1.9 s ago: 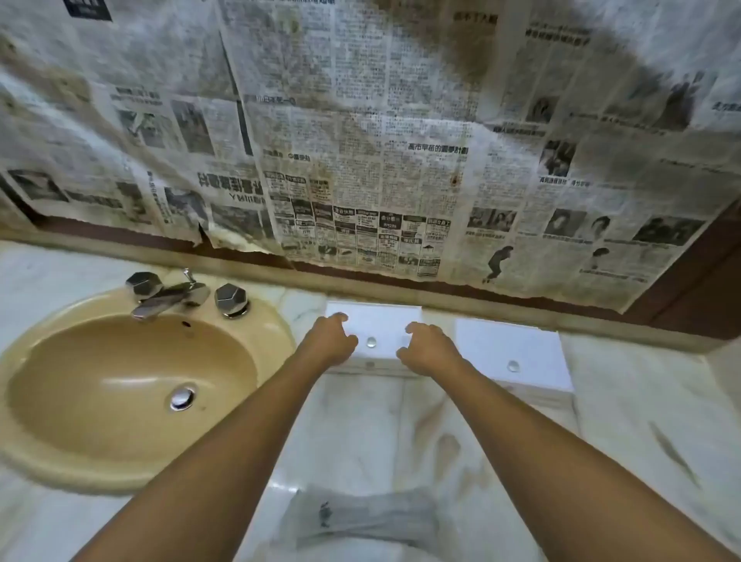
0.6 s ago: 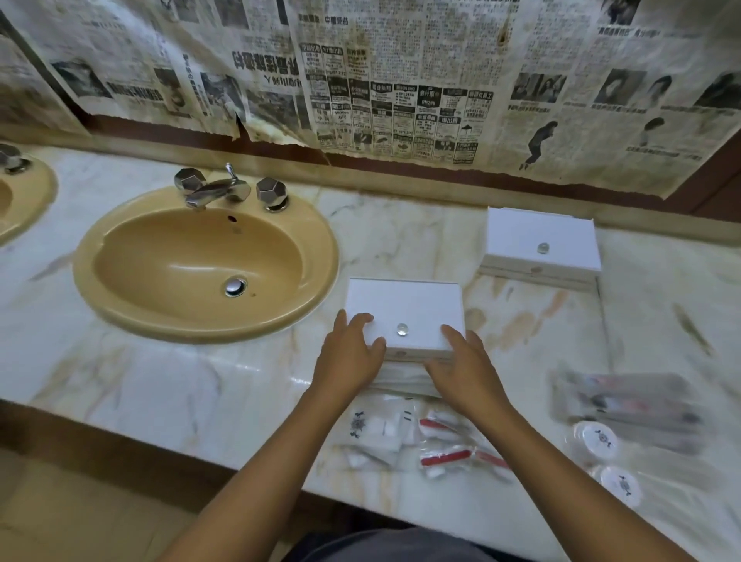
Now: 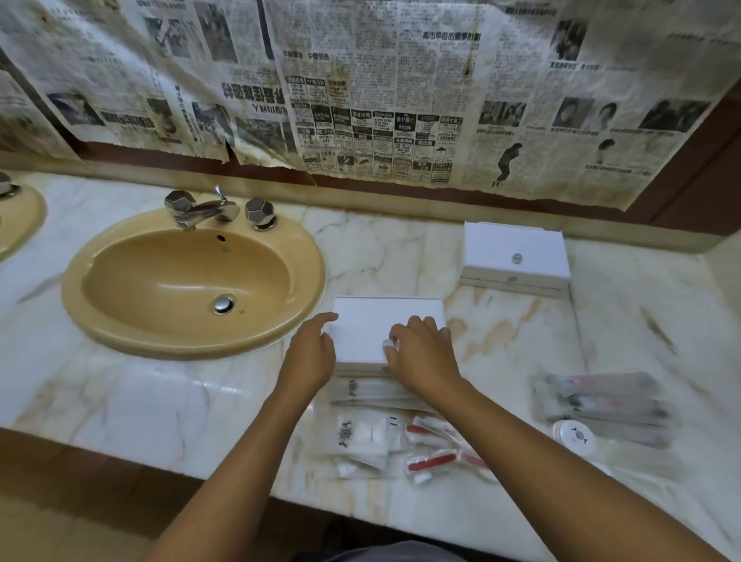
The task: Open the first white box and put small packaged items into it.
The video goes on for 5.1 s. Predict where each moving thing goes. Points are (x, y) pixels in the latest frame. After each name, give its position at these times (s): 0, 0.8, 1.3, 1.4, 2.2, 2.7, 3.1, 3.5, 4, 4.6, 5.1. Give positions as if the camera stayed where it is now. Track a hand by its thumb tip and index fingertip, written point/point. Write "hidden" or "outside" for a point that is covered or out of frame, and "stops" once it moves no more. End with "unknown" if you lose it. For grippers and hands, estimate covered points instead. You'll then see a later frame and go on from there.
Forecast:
white hinged-lid box: (387, 334) (384, 327) (389, 323) (390, 322) (390, 309) (388, 314) (388, 318) (389, 320) (390, 321) (391, 316) (391, 314)
frosted packet with white item: (365, 436) (365, 436) (350, 435) (347, 428) (345, 341) (343, 351) (343, 349) (342, 348) (360, 353) hidden hidden
frosted packet with white item: hidden hidden hidden hidden (364, 442) (364, 442) (364, 442) (364, 442) (353, 442) (344, 352) (341, 348)
left hand: (321, 334)/(336, 314) (336, 282)/(339, 281) (338, 297)/(344, 293) (336, 297)/(344, 292) (333, 313)/(337, 288) stops
right hand: (389, 339)/(394, 336) (386, 258)/(389, 253) (360, 434)/(357, 414) (368, 419)/(362, 419) (365, 330)/(359, 337) (357, 345)/(363, 349) (318, 367)/(349, 362) (329, 363)/(344, 356) (363, 442)/(358, 421) (368, 355)/(363, 360) (371, 340)/(368, 346)

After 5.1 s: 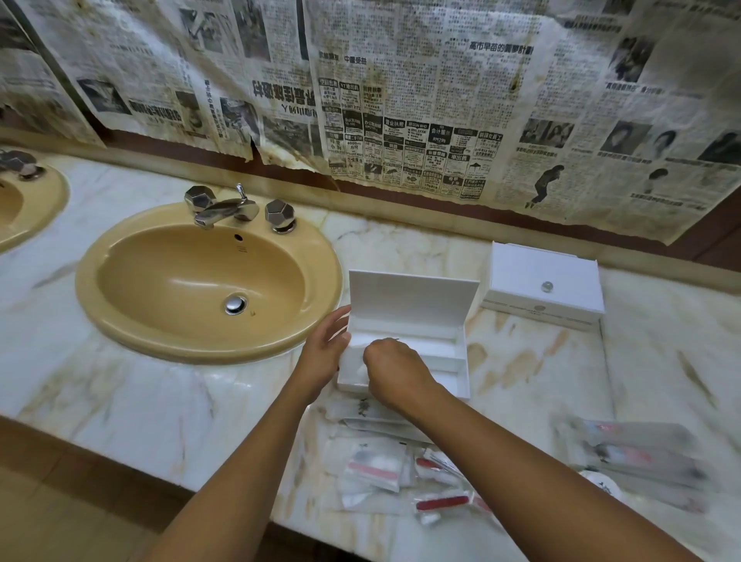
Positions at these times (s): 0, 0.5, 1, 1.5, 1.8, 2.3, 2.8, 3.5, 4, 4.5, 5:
frosted packet with white item: (355, 372) (351, 372) (351, 370) (373, 373) (373, 373) hidden hidden hidden hidden hidden hidden
frosted packet with pink strip: (373, 468) (373, 468) (373, 468) (362, 469) (361, 464) (356, 368) stops
right hand: (387, 365)/(384, 374) (365, 371)/(365, 372) (346, 375)/(350, 365) (374, 470)/(367, 450) (385, 457)/(373, 459) (375, 357)/(371, 355) (383, 370)/(373, 371) (384, 369)/(373, 372) (411, 404)/(390, 393) (368, 372)/(373, 376) (338, 387)/(363, 382)

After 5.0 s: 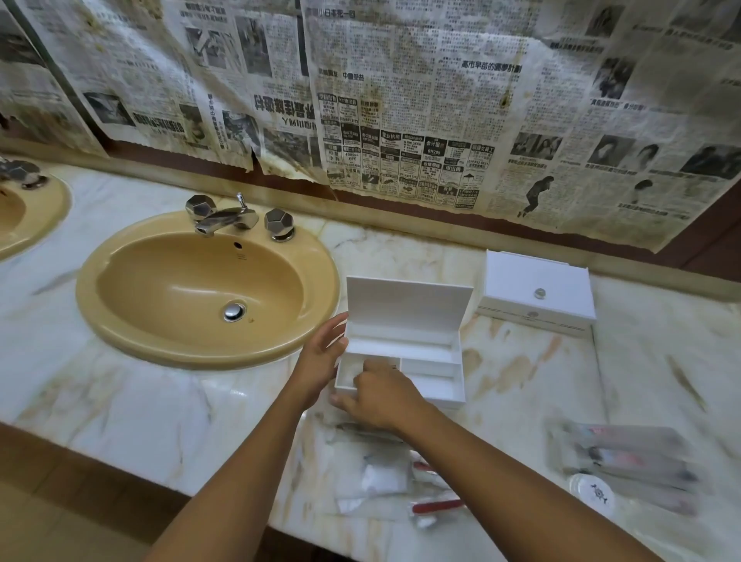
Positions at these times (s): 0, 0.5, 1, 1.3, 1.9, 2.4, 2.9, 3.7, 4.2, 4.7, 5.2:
frosted packet with pink strip: (352, 375) (370, 377) (370, 377) hidden hidden hidden hidden hidden hidden hidden hidden
frosted packet with white item: (383, 476) (363, 482) (361, 424) (354, 372) (349, 374) (348, 375) (352, 375) (370, 374) (370, 374) hidden hidden
frosted packet with white item: (355, 505) (355, 505) (355, 505) (355, 505) (355, 505) (355, 505) (355, 505) (354, 495) (357, 413) (354, 374) (351, 374)
right hand: (335, 391)/(360, 386) (372, 479)/(362, 453) (385, 436)/(371, 444) (378, 371)/(370, 373) (374, 370)/(375, 377) (374, 382)/(378, 385) (331, 383)/(366, 407) (376, 489)/(360, 458) (370, 400)/(362, 385) (380, 367)/(379, 376) (380, 374)/(378, 379)

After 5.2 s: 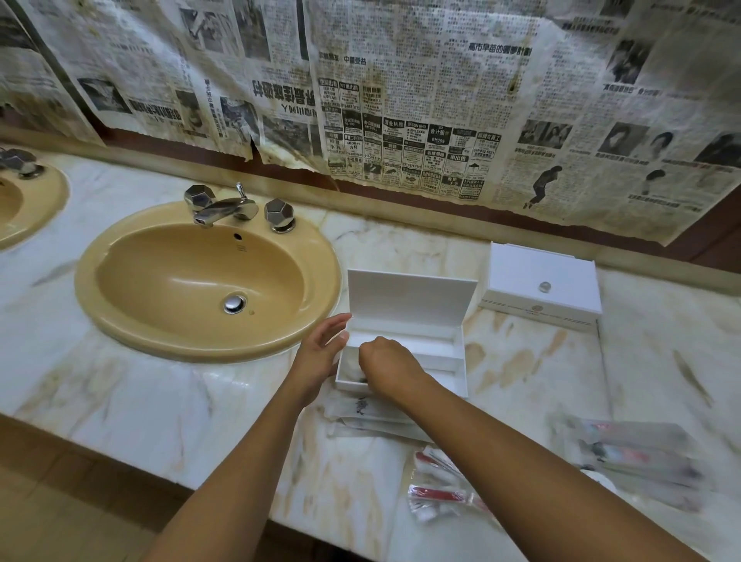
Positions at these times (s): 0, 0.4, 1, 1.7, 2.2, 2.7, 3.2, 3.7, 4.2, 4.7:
frosted packet with white item: (352, 369) (352, 367) (356, 365) (370, 368) stops
clear cotton swab packet: (440, 461) (440, 461) hidden hidden (440, 458) (440, 450) (421, 367) (414, 376) (432, 380) (432, 380)
right hand: (381, 368)/(379, 373) (334, 379)/(368, 397) (327, 390)/(347, 386) (421, 428)/(418, 417) (448, 453)/(446, 446) (457, 440)/(449, 439) (449, 363)/(437, 369) (439, 381)/(435, 392) (425, 452)/(432, 445) (445, 459)/(438, 462)

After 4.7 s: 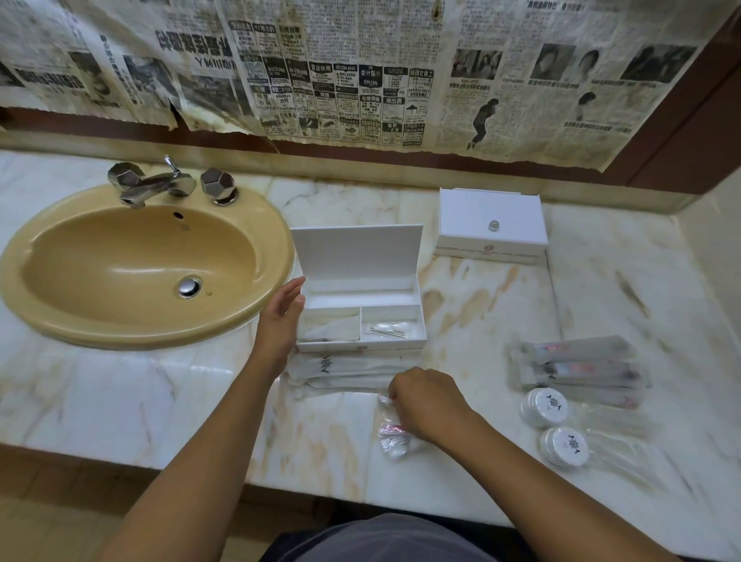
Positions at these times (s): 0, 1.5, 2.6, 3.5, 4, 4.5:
clear packet with red nail file: (391, 407) (372, 329) (380, 333) (380, 333) hidden hidden
clear packet with red nail file: (395, 430) (395, 430) (389, 409) (371, 323) (371, 329) (380, 331)
right hand: (410, 399)/(403, 403) (368, 327)/(384, 343) (415, 407)/(398, 405) (378, 326)/(390, 325) (386, 325)/(376, 332) (432, 379)/(423, 375)

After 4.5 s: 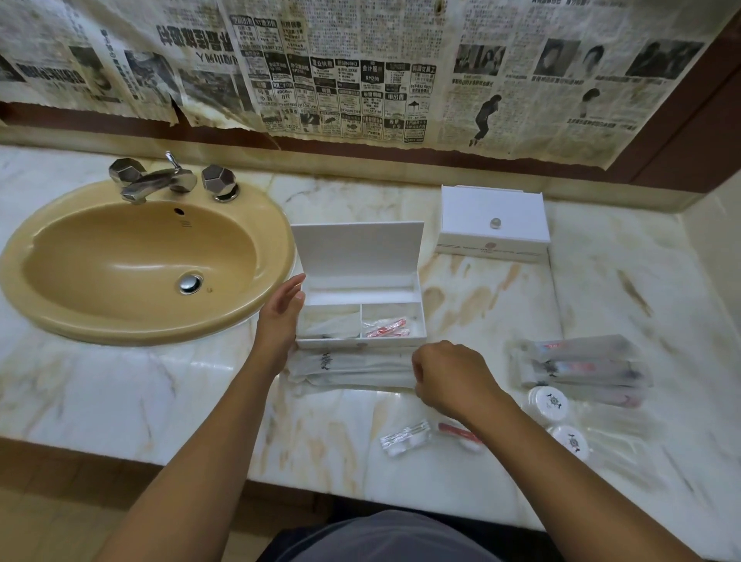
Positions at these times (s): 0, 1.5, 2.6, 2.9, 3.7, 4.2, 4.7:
clear packet with red nail file: (460, 433) (376, 314) (372, 325) (375, 320) stops
clear cotton swab packet: (405, 438) (405, 438) (405, 438) (391, 442) (377, 393) (375, 319) (374, 323)
right hand: (432, 378)/(423, 374) (393, 316)/(381, 313) (368, 328)/(368, 327) (383, 405)/(374, 394) (385, 384)/(366, 381) (393, 311)/(382, 312) (380, 321)/(383, 337)

